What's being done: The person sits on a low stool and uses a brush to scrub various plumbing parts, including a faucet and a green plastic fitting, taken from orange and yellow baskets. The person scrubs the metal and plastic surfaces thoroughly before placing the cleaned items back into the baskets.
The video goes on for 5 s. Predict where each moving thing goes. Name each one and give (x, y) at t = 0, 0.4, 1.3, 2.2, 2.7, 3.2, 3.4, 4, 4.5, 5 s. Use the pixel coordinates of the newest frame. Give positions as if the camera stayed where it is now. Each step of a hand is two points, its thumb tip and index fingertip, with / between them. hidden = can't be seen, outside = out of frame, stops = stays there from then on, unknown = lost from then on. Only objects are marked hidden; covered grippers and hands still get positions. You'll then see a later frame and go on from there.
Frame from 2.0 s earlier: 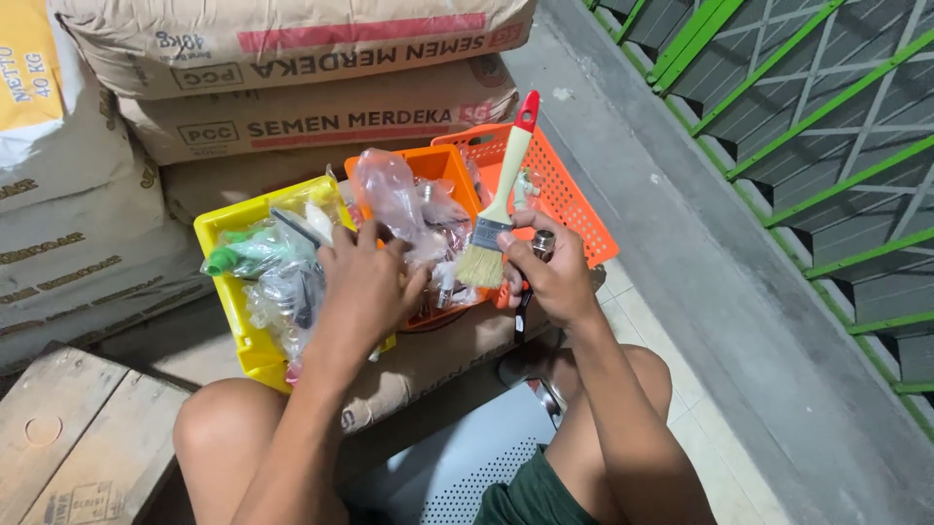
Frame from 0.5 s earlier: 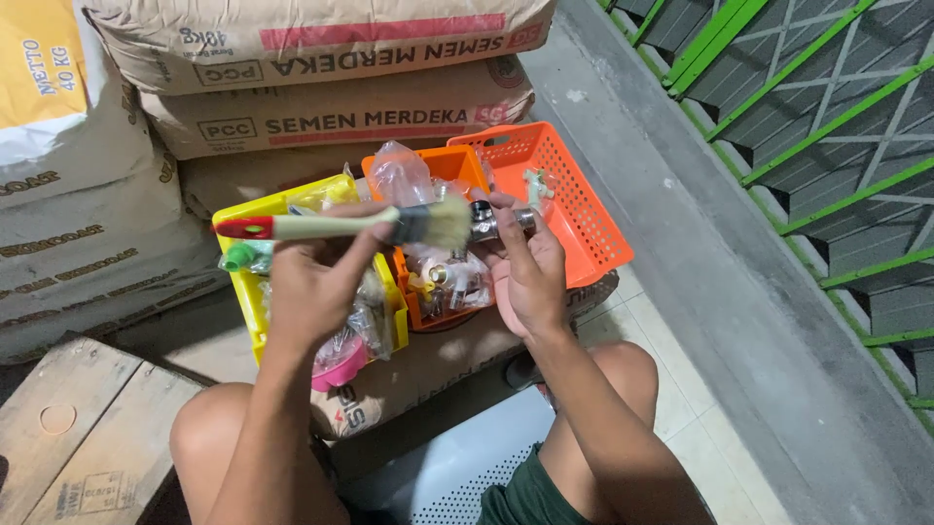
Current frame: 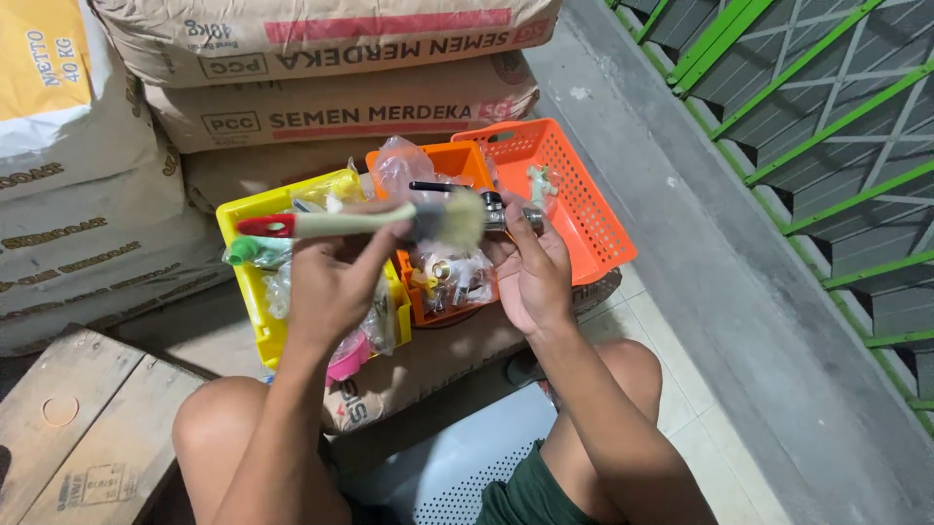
paintbrush with cream and red handle: (372, 223) (369, 219) (376, 232) (364, 222) (375, 222) (355, 214) (390, 232) (363, 225) (376, 238) (358, 237)
metal faucet with black lever: (493, 213) (492, 221) (467, 252) (474, 234) (485, 239) (471, 225) (465, 223) (458, 221) (449, 216) (457, 211)
left hand: (406, 233)/(404, 208) (405, 218)/(406, 195) (411, 233)/(409, 213) (395, 223)/(394, 206) (407, 238)/(406, 218) (392, 215)/(388, 195) (420, 250)/(420, 230) (402, 236)/(403, 216) (416, 255)/(419, 227) (387, 242)/(390, 224)
right hand: (516, 209)/(506, 197) (514, 215)/(498, 209) (471, 249)/(468, 262) (488, 229)/(467, 207) (490, 228)/(469, 206) (488, 235)/(471, 210) (487, 233)/(473, 209) (483, 246)/(471, 208) (476, 245)/(457, 193) (486, 247)/(477, 218)

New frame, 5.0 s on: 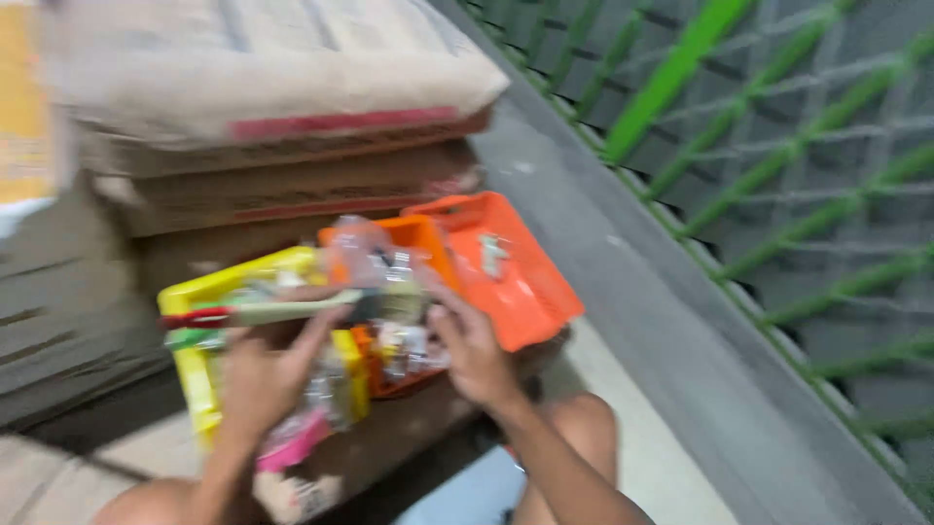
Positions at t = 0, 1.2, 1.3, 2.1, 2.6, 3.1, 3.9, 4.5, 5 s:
paintbrush with cream and red handle: (306, 309) (338, 310) (259, 340) (351, 325) (338, 310) (319, 308) (278, 313) (281, 308) (300, 317)
metal faucet with black lever: (404, 277) (346, 288) (340, 289) (424, 295) (420, 293) (416, 303) (409, 300) (412, 300) (404, 308)
left hand: (335, 312)/(338, 294) (375, 317)/(368, 303) (300, 343)/(302, 319) (385, 325)/(383, 306) (372, 315)/(373, 304) (354, 307)/(360, 294) (317, 306)/(315, 287) (317, 305)/(313, 286) (337, 317)/(336, 300)
right hand: (433, 308)/(424, 283) (447, 362)/(454, 316) (385, 326)/(355, 285) (443, 313)/(432, 281) (444, 317)/(441, 283) (435, 321)/(431, 285) (429, 323)/(422, 290) (425, 321)/(409, 274) (417, 325)/(400, 285)

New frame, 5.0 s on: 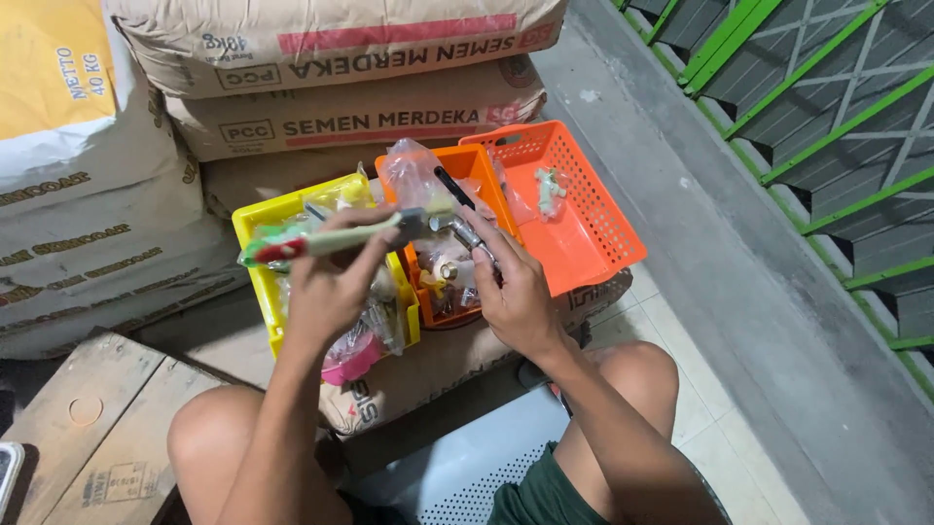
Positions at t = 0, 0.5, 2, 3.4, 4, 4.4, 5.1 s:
paintbrush with cream and red handle: (362, 233) (347, 219) (373, 227) (573, 206) (477, 253) (481, 270) (474, 279)
metal faucet with black lever: (464, 233) (475, 225) (489, 238) (408, 224) (435, 230) (425, 233) (408, 219)
left hand: (397, 237)/(396, 219) (379, 220)/(373, 199) (392, 220)/(402, 215) (413, 228)/(416, 196) (442, 243)/(433, 200) (425, 236)/(423, 200) (392, 221)/(399, 199)
right hand: (477, 252)/(461, 209) (489, 247)/(474, 205) (488, 253)/(488, 191) (635, 190)/(609, 170) (473, 265)/(458, 222) (473, 269)/(454, 225) (465, 287)/(447, 242)

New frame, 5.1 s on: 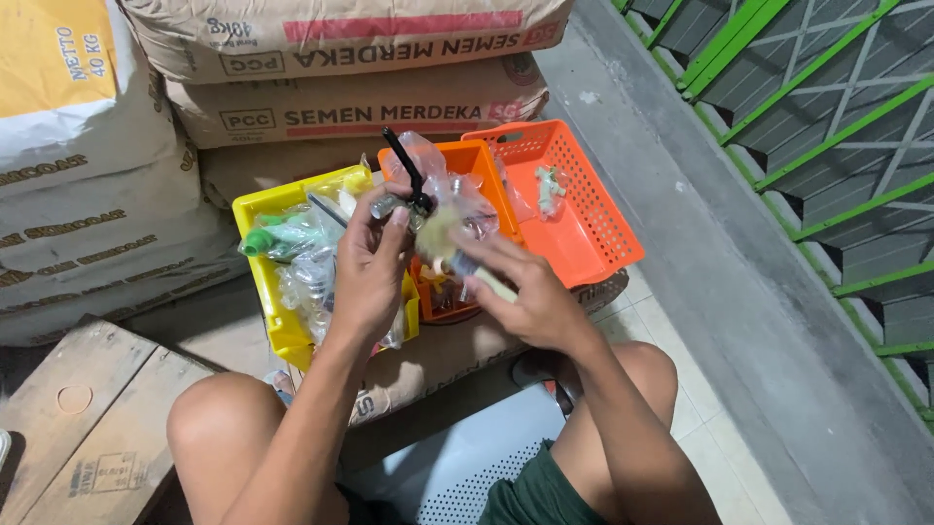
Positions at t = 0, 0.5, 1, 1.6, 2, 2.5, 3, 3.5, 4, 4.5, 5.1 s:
paintbrush with cream and red handle: (479, 276) (495, 272) (535, 269) (522, 247) (508, 276) (492, 283) (503, 283) (502, 268) (498, 263) (529, 258) (506, 269)
metal faucet with black lever: (413, 214) (396, 217) (410, 228) (443, 237) (428, 234) (421, 232) (417, 228) (418, 236) (425, 246) (434, 243) (420, 246)
left hand: (398, 216)/(405, 194) (372, 205)/(385, 185) (394, 212)/(408, 193) (423, 218)/(455, 204) (417, 201)/(430, 187) (401, 213)/(430, 192) (401, 204)/(430, 181) (396, 207)/(427, 185) (402, 220)/(433, 204) (446, 253)/(448, 215) (408, 208)/(435, 245)
right hand: (470, 283)/(452, 238) (477, 275)/(464, 221) (540, 259)/(513, 197) (497, 253)/(484, 266) (476, 275)/(458, 260) (472, 274)/(449, 257) (476, 274)/(457, 274) (492, 262)/(472, 224) (489, 258)/(476, 216) (513, 247)/(499, 209) (485, 258)/(474, 214)

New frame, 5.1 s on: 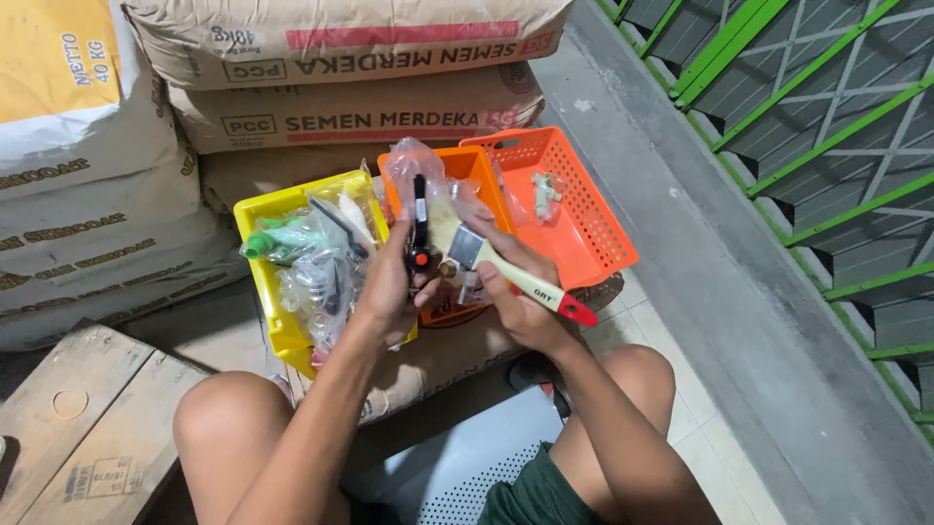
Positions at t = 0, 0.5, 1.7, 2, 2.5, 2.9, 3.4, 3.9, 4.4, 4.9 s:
paintbrush with cream and red handle: (504, 270) (533, 235) (515, 254) (521, 247) (547, 238) (516, 250) (512, 255) (545, 240) (511, 268) (507, 276)
metal faucet with black lever: (419, 248) (457, 250) (442, 226) (390, 209) (405, 218) (415, 224) (418, 224) (415, 226) (417, 230) (426, 234)
left hand: (407, 211)/(433, 247) (438, 247)/(448, 229) (457, 236)/(469, 204) (378, 210)/(421, 202) (387, 214)/(428, 218) (403, 225)/(436, 225) (403, 207)/(445, 223) (408, 212)/(423, 225) (402, 215)/(431, 228) (416, 203)/(451, 230)
right hand: (483, 260)/(473, 216) (512, 233)/(498, 277) (495, 238)/(478, 243) (517, 221)/(471, 236) (549, 207)/(518, 224) (500, 231)/(478, 237) (501, 239)/(473, 240) (518, 236)/(499, 219) (487, 266)/(483, 236) (485, 276)/(474, 250)

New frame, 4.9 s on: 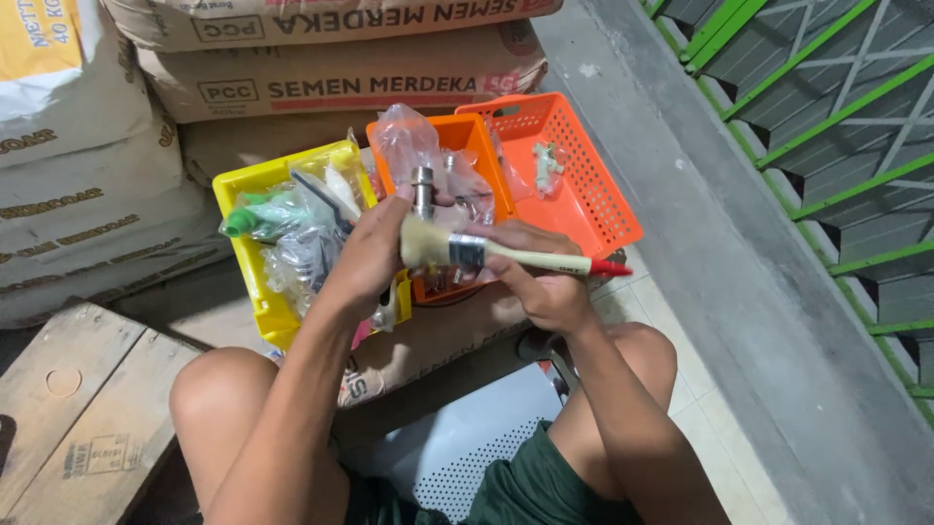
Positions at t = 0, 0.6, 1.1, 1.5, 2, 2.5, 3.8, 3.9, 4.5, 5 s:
paintbrush with cream and red handle: (508, 255) (517, 253) (536, 238) (519, 256) (520, 249) (522, 240) (519, 240) (505, 258) (544, 228) (542, 228)
metal faucet with black lever: (422, 209) (408, 215) (411, 211) (421, 208) (420, 208) (428, 231) (432, 244) (439, 217) (397, 200) (409, 204)
left hand: (411, 175)/(448, 204) (393, 179)/(431, 207) (386, 186)/(431, 205) (398, 187)/(439, 188) (400, 176)/(437, 187) (410, 184)/(426, 193) (403, 182)/(446, 209) (398, 185)/(440, 212) (385, 161)/(409, 182) (391, 179)/(408, 197)
right hand: (484, 255)/(472, 227) (500, 249)/(478, 225) (526, 228)/(506, 206) (501, 253)/(484, 232) (499, 251)/(485, 223) (502, 235)/(490, 204) (497, 236)/(488, 204) (480, 256)/(465, 234) (535, 220)/(512, 204) (537, 218)/(509, 202)

